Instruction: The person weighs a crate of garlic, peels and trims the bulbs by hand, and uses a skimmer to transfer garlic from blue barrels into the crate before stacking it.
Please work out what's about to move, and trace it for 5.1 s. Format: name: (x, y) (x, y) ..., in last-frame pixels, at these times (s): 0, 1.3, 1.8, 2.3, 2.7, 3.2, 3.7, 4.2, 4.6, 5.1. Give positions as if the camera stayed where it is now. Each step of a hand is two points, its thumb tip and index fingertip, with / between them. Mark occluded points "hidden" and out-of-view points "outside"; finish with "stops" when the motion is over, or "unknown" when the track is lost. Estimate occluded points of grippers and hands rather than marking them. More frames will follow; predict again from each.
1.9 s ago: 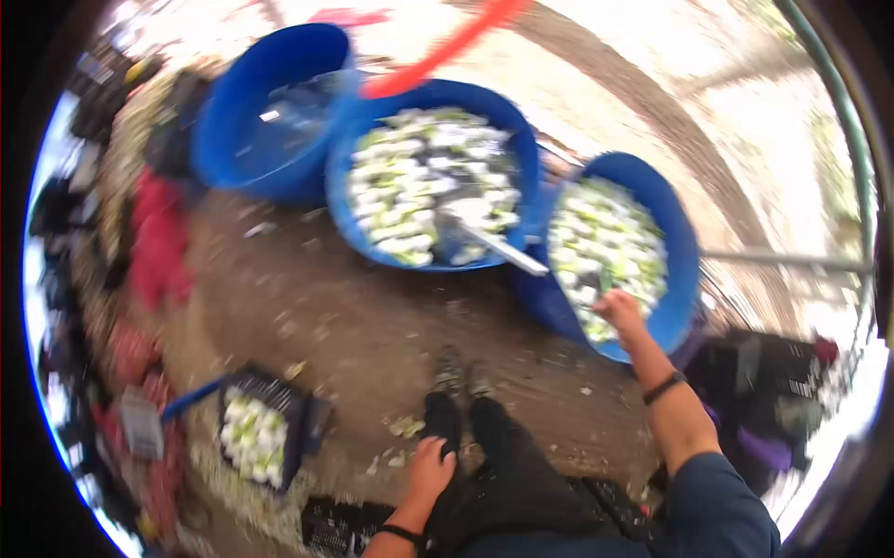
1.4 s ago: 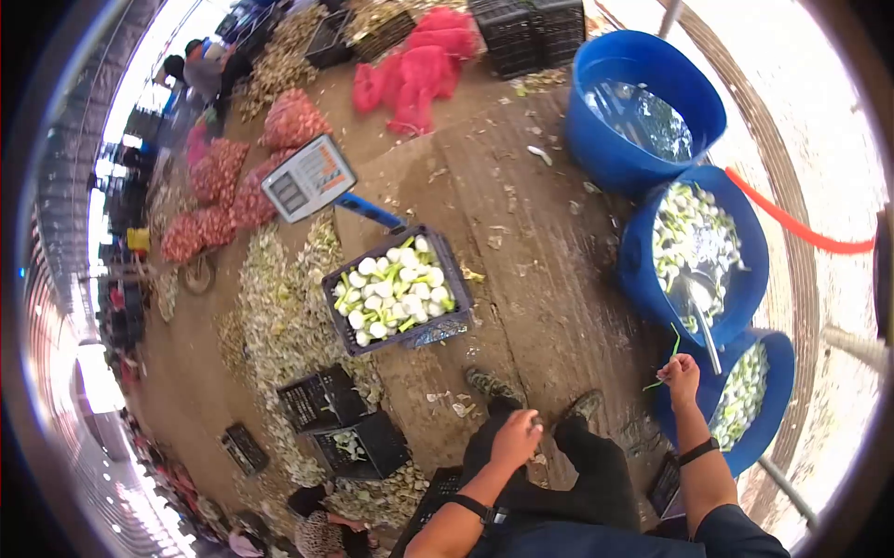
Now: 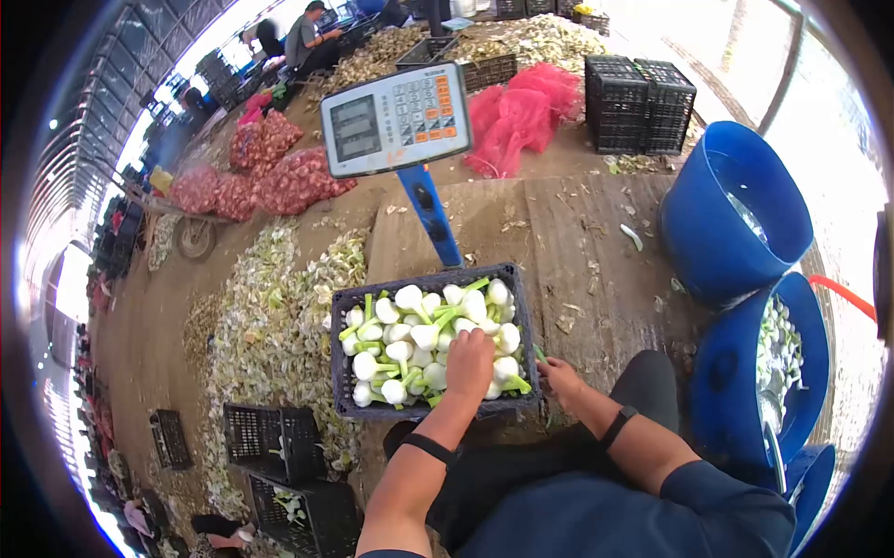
thin green tie string: (543, 372) (548, 402) (548, 412) (556, 350) (559, 308) (542, 286) (545, 257) (525, 255) (521, 247) (531, 251)
left hand: (487, 351)/(487, 349) (502, 375)/(501, 370) (512, 406)/(501, 387) (476, 395)/(474, 388) (334, 337)/(329, 336) (344, 321)/(351, 325) (324, 309)/(324, 316) (325, 300)/(328, 302) (333, 305)/(333, 310) (331, 296)/(335, 300)
right hand: (537, 360)/(532, 365) (539, 379)/(536, 392) (548, 367)/(548, 387) (550, 313)/(548, 325) (557, 298)/(552, 305) (535, 280)/(533, 285) (527, 266)/(530, 278) (522, 260)/(522, 269) (521, 266)/(526, 276) (523, 258)/(525, 267)

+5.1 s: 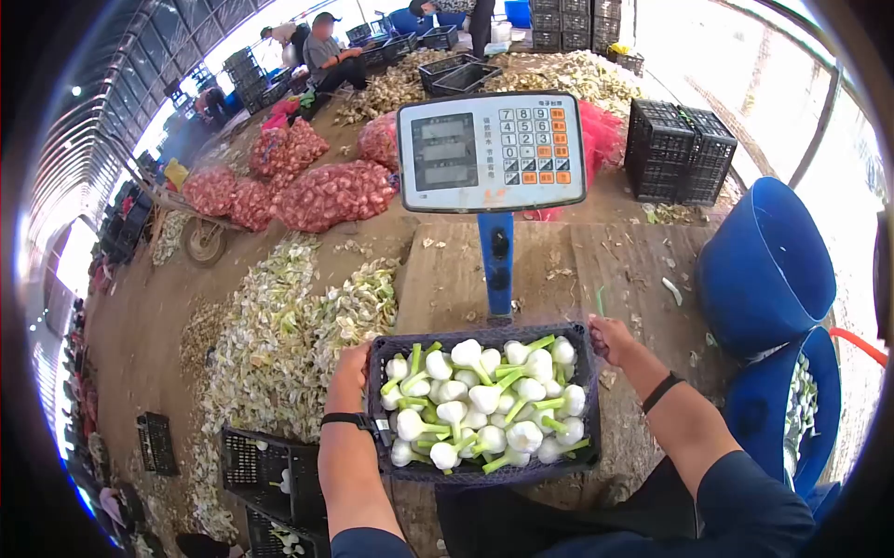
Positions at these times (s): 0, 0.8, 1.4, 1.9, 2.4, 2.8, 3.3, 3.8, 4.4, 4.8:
purple mesh net liner: (485, 405) (481, 406) (476, 402) (475, 411) (474, 417) (476, 411) (484, 425) (493, 427) (495, 422) (455, 435)
thin green tie string: (599, 310) (578, 355) (575, 355) (575, 352) (578, 355) (575, 353) (602, 325) (605, 304) (554, 420) hidden
left hand: (368, 339)/(372, 344) (376, 336)/(377, 343) (362, 312)/(362, 319) (374, 439)/(362, 411) (345, 449)/(351, 450) (350, 449)/(353, 449) (361, 442)/(334, 438) (535, 488)/(537, 470) (544, 423)/(547, 397) (530, 403)/(528, 403)
right hand: (590, 316)/(592, 326) (573, 358)/(578, 352) (570, 357)/(578, 352) (575, 356)/(580, 352) (577, 360)/(584, 355) (577, 361)/(585, 354) (595, 336)/(600, 335) (613, 319)/(613, 312) (553, 435)/(545, 423) (613, 386)/(613, 355)

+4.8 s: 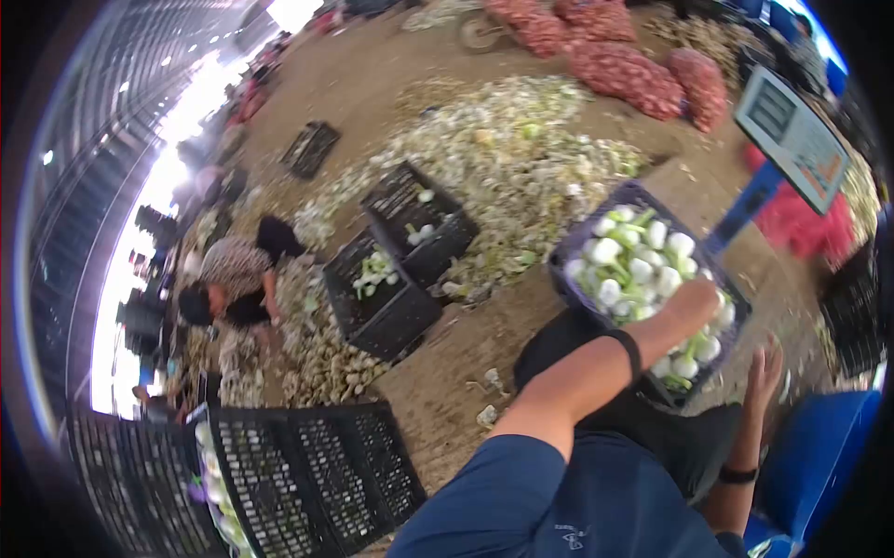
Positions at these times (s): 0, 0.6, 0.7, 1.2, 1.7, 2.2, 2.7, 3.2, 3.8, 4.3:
purple mesh net liner: (645, 279) (667, 285) (679, 289) (684, 292) (683, 297) (674, 291) (672, 292) (671, 289) (664, 283) (667, 293)
left hand: (706, 307)/(703, 306) (704, 320)/(715, 316) (690, 321)/(712, 286) (697, 303)/(699, 297) (653, 306)/(696, 265) (682, 288)/(680, 287) (637, 287)/(645, 279) (672, 279)/(668, 280) (610, 261)/(615, 254) (669, 279)/(668, 277)
right hand: (753, 352)/(766, 333) (712, 318)/(708, 320) (715, 314)/(713, 314) (687, 320)/(712, 288) (688, 310)/(693, 310) (665, 291)/(675, 278) (673, 291)/(678, 293) (658, 286)/(666, 273) (660, 285)/(660, 284) (673, 267)/(663, 263)

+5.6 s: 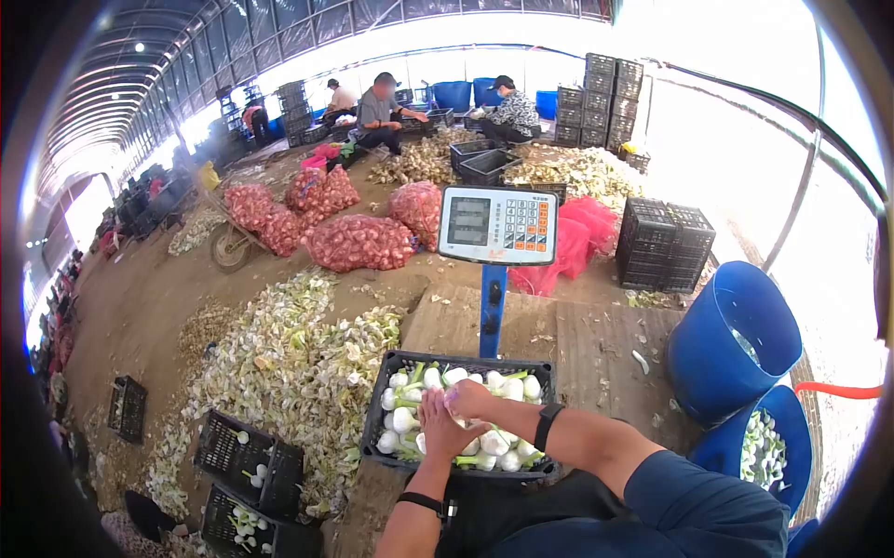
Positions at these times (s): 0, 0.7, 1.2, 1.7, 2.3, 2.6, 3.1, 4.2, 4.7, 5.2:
purple mesh net liner: (454, 405) (458, 409) (443, 409) (459, 416) (460, 415) (465, 414) (469, 411) (476, 413) stops
left hand: (487, 427)/(442, 390) (464, 412)/(453, 407) (465, 413)/(455, 410) (459, 402)/(455, 409) (460, 406)/(452, 399) (462, 405)/(458, 394) (465, 401)/(461, 393) (466, 401)/(465, 399) (465, 403)/(464, 388) (470, 399)/(468, 388)
right hand: (450, 408)/(452, 409) (461, 413)/(470, 401) (456, 419)/(460, 416) (504, 400)/(501, 399) (470, 375)/(471, 375) (463, 382)/(465, 384) (461, 395)/(459, 392) (473, 401)/(473, 396) (478, 376)/(479, 376) (472, 400)/(470, 397)

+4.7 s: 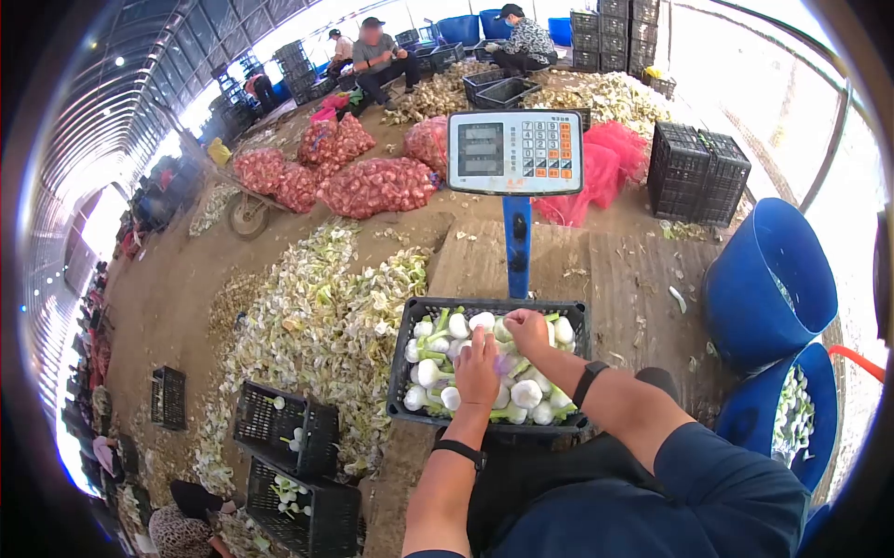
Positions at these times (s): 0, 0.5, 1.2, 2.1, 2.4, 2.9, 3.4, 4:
purple mesh net liner: (500, 365) (504, 363) (499, 370) (502, 363) (475, 374) (495, 366) (495, 369) (492, 372)
left hand: (492, 354)/(489, 337) (497, 349)/(494, 337) (490, 344)/(485, 343) (495, 352)/(493, 351) (508, 351)/(509, 339) (506, 354)/(505, 338) (503, 367)/(503, 353) (500, 346)/(493, 350)
right hand: (506, 322)/(506, 322) (500, 349)/(497, 345) (525, 345)/(528, 346) (485, 427)/(484, 432) (456, 361)/(462, 346) (466, 349)/(478, 349) (501, 325)/(505, 324) (525, 323)/(530, 323)

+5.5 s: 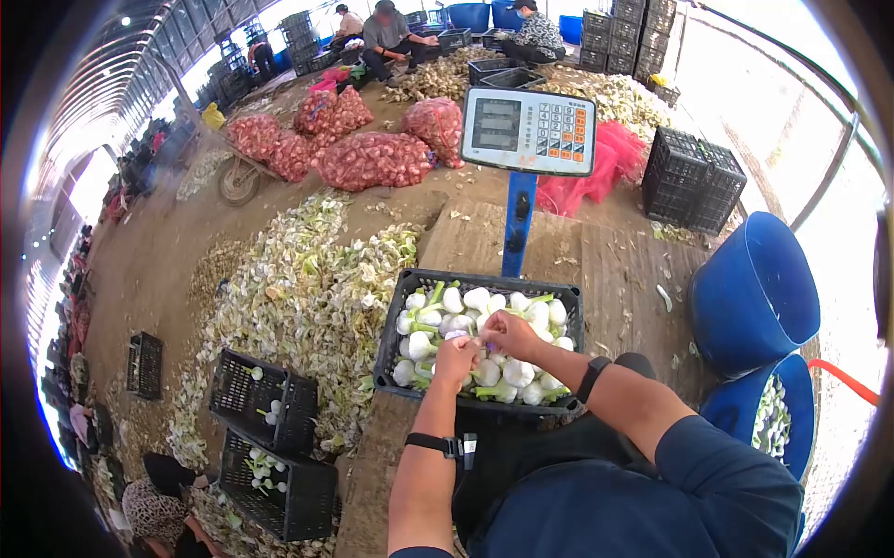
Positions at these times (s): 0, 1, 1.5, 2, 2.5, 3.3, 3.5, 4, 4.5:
black plastic crate of garlic: (482, 342) (482, 342) (482, 342) (482, 342) (482, 342) (507, 363) (516, 411) outside hidden
purple mesh net liner: (490, 347) (490, 347) (490, 347) (490, 347) (490, 347) (530, 367) (548, 405) hidden hidden
left hand: (479, 341)/(483, 349) (480, 341)/(475, 350) (474, 342)/(471, 355) (462, 351)/(454, 354) (385, 341)/(369, 336) (401, 379)/(392, 374) (403, 462)/(388, 456) unknown
right hand: (485, 333)/(488, 331) (482, 352)/(484, 344) (488, 334)/(489, 333) (511, 329)/(514, 326) (584, 316)/(592, 316) (608, 339)/(606, 344) (629, 342)/(634, 345) (358, 464)/(363, 470) unknown

